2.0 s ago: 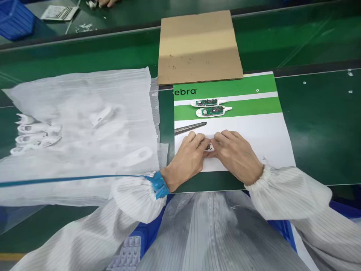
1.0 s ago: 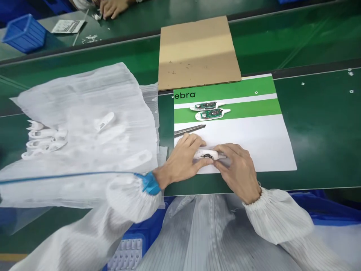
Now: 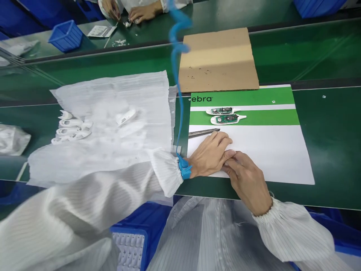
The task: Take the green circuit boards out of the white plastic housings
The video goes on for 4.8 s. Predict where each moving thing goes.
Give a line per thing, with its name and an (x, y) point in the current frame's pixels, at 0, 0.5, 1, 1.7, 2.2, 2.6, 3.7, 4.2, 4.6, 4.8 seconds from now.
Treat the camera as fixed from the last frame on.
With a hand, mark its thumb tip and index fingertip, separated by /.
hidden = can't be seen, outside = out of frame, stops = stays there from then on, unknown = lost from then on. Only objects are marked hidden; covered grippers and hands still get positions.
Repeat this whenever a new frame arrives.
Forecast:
closed white plastic housing: (223, 162) (226, 159) (223, 173) (239, 152) (308, 52) outside stops
white housing with green circuit board: (227, 119) (227, 119) (227, 119) (227, 119) (227, 119) (227, 120) (218, 149) (219, 148) (228, 150) (231, 150)
white plastic housing cover: (127, 117) (127, 117) (127, 117) (127, 117) (127, 117) (127, 117) (195, 139) (188, 139) (223, 147) (226, 147)
left hand: (234, 152)/(234, 146) (232, 148)/(227, 153) (224, 177)/(217, 169) (214, 165)/(212, 152) (204, 159)/(207, 151) (197, 160)/(201, 155) (189, 144)/(192, 148) (191, 144)/(187, 143) (225, 153)/(225, 150) (224, 152)/(228, 144)
right hand: (227, 163)/(221, 162) (227, 165)/(218, 156) (229, 173)/(230, 169) (246, 153)/(242, 152) (294, 61)/(301, 55) (234, 121)/(237, 118) (230, 148)/(228, 148) (233, 153)/(231, 146) stops

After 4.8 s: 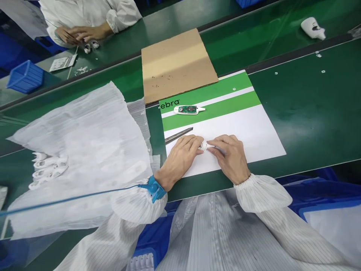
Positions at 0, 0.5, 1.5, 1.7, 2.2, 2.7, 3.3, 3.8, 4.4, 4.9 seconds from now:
white housing with green circuit board: (204, 147) (203, 147) (193, 151) (191, 154) (193, 153) (188, 156) (206, 163) (197, 166) (190, 160) (186, 154)
white plastic housing cover: (202, 145) (202, 145) (193, 148) (191, 151) (195, 152) (190, 155) (206, 160) (198, 163) (192, 156) (188, 150)
left hand: (201, 150)/(203, 141) (201, 148)/(206, 143) (196, 153)/(197, 144) (195, 156)/(197, 148) (196, 157)/(199, 153) (200, 140)/(202, 134) (210, 165)/(206, 153) (208, 166)/(206, 156) (202, 161)/(201, 149) (199, 157)/(196, 145)
right hand: (208, 146)/(206, 143) (209, 146)/(207, 145) (207, 143)/(201, 141) (206, 145)/(200, 143) (205, 151)/(204, 151) (204, 153)/(200, 149) (220, 145)/(217, 149) (217, 148)/(214, 155) (218, 142)/(214, 150) (216, 140)/(214, 140)

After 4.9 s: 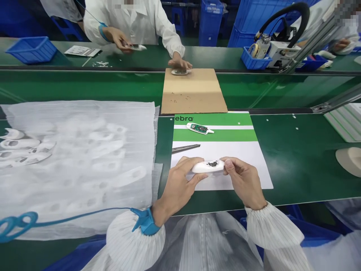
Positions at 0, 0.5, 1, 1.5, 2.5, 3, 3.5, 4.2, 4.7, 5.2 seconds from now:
white housing with green circuit board: (209, 167) (233, 136) (248, 92) (255, 92) (296, 96) stops
white housing with green circuit board: hidden (175, 81) (175, 81) (181, 88) (204, 161) (202, 159) (202, 159) (206, 162) (208, 161) (204, 161)
white plastic housing cover: (209, 164) (233, 134) (248, 91) (255, 92) (296, 96) stops
white plastic housing cover: hidden hidden hidden hidden (34, 147) (119, 149) (181, 150) (209, 159) (211, 158) (206, 159)
left hand: (207, 174)/(207, 162) (193, 174)/(194, 158) (190, 171)/(192, 160) (158, 178)/(157, 165) (62, 135)/(20, 149) unknown
right hand: (225, 161)/(220, 161) (240, 133)/(239, 135) (248, 90)/(252, 88) (181, 94)/(184, 93) (239, 151)/(242, 143) (218, 158)/(213, 153) (216, 161)/(214, 155) (215, 162)/(213, 159) (212, 160)/(212, 155) (210, 160)/(208, 153)

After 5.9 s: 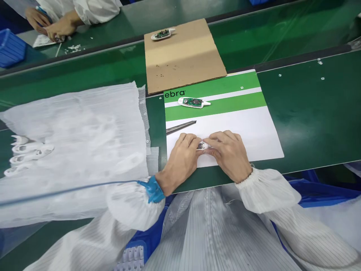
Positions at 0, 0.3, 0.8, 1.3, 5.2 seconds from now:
white housing with green circuit board: (193, 102) (193, 102) (193, 102) (193, 102) (192, 144)
white housing with green circuit board: (202, 147) (203, 149) (202, 147) (205, 149) (302, 33)
white plastic housing cover: (202, 145) (202, 147) (201, 145) (204, 147) (302, 31)
left hand: (202, 149)/(203, 142) (199, 150)/(203, 145) (203, 137)/(204, 129) (205, 133)/(204, 137) unknown

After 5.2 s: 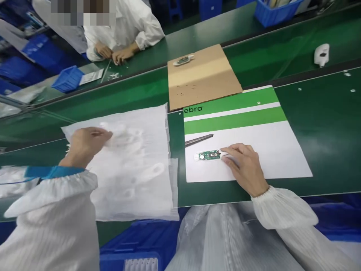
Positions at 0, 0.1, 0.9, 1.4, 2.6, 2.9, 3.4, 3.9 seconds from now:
white housing with green circuit board: (209, 155) (210, 154) (219, 154) (215, 154) (218, 161) (216, 161) (219, 161) (222, 170)
white plastic housing cover: hidden (144, 128) (222, 153) (216, 152) (218, 160) (216, 160) (219, 159) (222, 168)
right hand: (225, 156)/(222, 150) (225, 156)/(221, 150) (226, 154)/(221, 151) (215, 153)/(214, 145) (224, 157)/(221, 156) (223, 158)/(219, 158) (217, 163)/(218, 157) (229, 166)/(230, 163)

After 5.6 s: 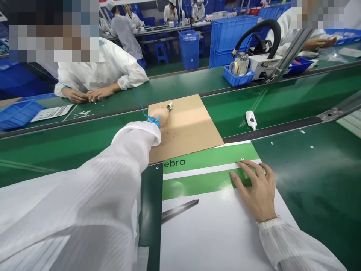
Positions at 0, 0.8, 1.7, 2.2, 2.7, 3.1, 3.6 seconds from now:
white housing with green circuit board: hidden hidden (210, 260) (229, 263) (236, 264) (231, 263) (226, 266)

